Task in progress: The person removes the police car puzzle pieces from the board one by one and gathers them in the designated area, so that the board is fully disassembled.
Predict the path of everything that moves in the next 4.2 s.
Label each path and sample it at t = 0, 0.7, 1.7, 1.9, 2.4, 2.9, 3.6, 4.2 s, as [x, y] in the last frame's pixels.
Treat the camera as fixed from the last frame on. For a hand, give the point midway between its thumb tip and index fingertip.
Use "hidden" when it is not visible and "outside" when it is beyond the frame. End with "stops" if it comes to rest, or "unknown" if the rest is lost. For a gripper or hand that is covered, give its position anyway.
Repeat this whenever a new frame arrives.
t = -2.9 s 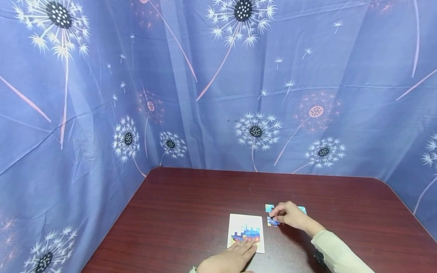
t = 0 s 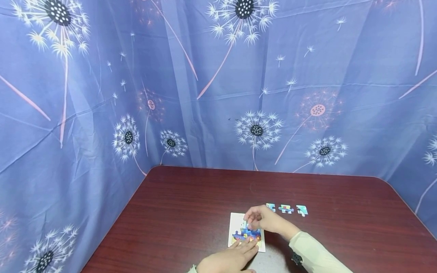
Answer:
blue puzzle piece with narrow body and tabs: [246, 229] [253, 222] [281, 217] [285, 219] [288, 221] stops
right hand: [249, 225] [257, 215] [284, 211] [288, 212] [290, 216] stops

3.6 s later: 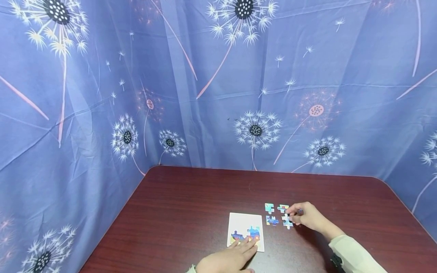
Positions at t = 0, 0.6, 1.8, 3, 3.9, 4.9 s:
light and dark blue edge puzzle piece: [254, 231] [254, 231] [254, 231] [254, 230] [253, 231] [278, 216]
right hand: [290, 217] [290, 218] [256, 221] [256, 230] [257, 227] [281, 212]

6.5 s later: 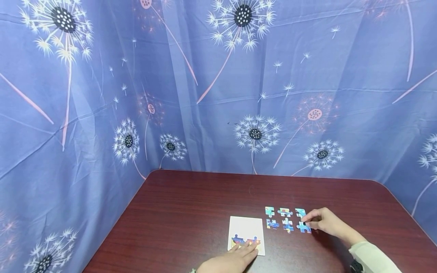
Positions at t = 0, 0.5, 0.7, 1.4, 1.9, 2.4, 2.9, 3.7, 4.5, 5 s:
blue and yellow corner puzzle piece: [237, 241] [237, 241] [237, 241] [237, 241] [237, 241] [237, 241] [237, 241] [239, 241] [237, 241] [246, 231]
right hand: [307, 224] [307, 224] [307, 224] [300, 218] [273, 216] [251, 223] [241, 232] [240, 237] [241, 235] [249, 226]

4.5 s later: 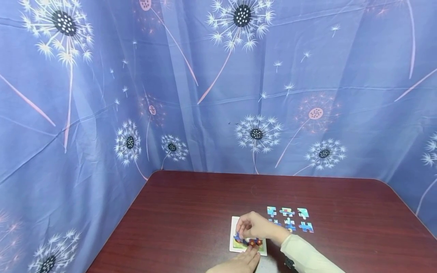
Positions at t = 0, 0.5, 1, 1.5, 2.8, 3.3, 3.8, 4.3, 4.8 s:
blue and yellow corner puzzle piece: [239, 241] [247, 231] [260, 229] [276, 229] [276, 239] stops
left hand: [263, 268] [262, 269] [262, 269] [263, 269] [263, 270] [263, 270] [268, 272] [271, 265] [270, 267]
right hand: [243, 236] [251, 226] [264, 223] [279, 222] [278, 233] [278, 232] [270, 228] [261, 227] [252, 233]

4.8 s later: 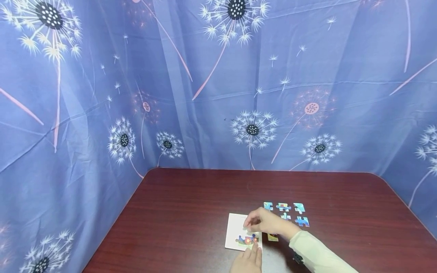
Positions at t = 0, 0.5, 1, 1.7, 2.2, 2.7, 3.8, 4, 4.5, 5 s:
blue, red and yellow edge puzzle piece: [243, 240] [243, 240] [243, 240] [244, 237] [264, 227] [283, 227] [291, 235] stops
left hand: [267, 263] [266, 262] [266, 262] [265, 262] [265, 261] [267, 262] [262, 255] [253, 244] [237, 231] [235, 232]
right hand: [248, 229] [246, 237] [246, 239] [247, 232] [266, 223] [287, 223] [292, 230] stops

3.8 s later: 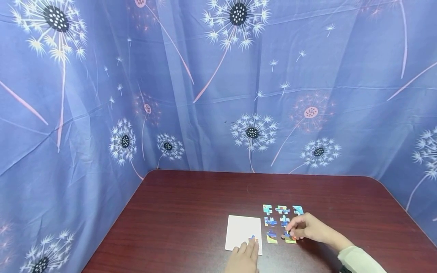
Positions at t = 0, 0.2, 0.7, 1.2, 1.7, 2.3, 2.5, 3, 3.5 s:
left hand: [261, 256] [252, 246] [236, 232] [234, 234] [235, 237] unknown
right hand: [291, 232] [291, 233] [291, 235] [290, 235] [287, 233] [263, 233] [257, 237] [257, 241] unknown

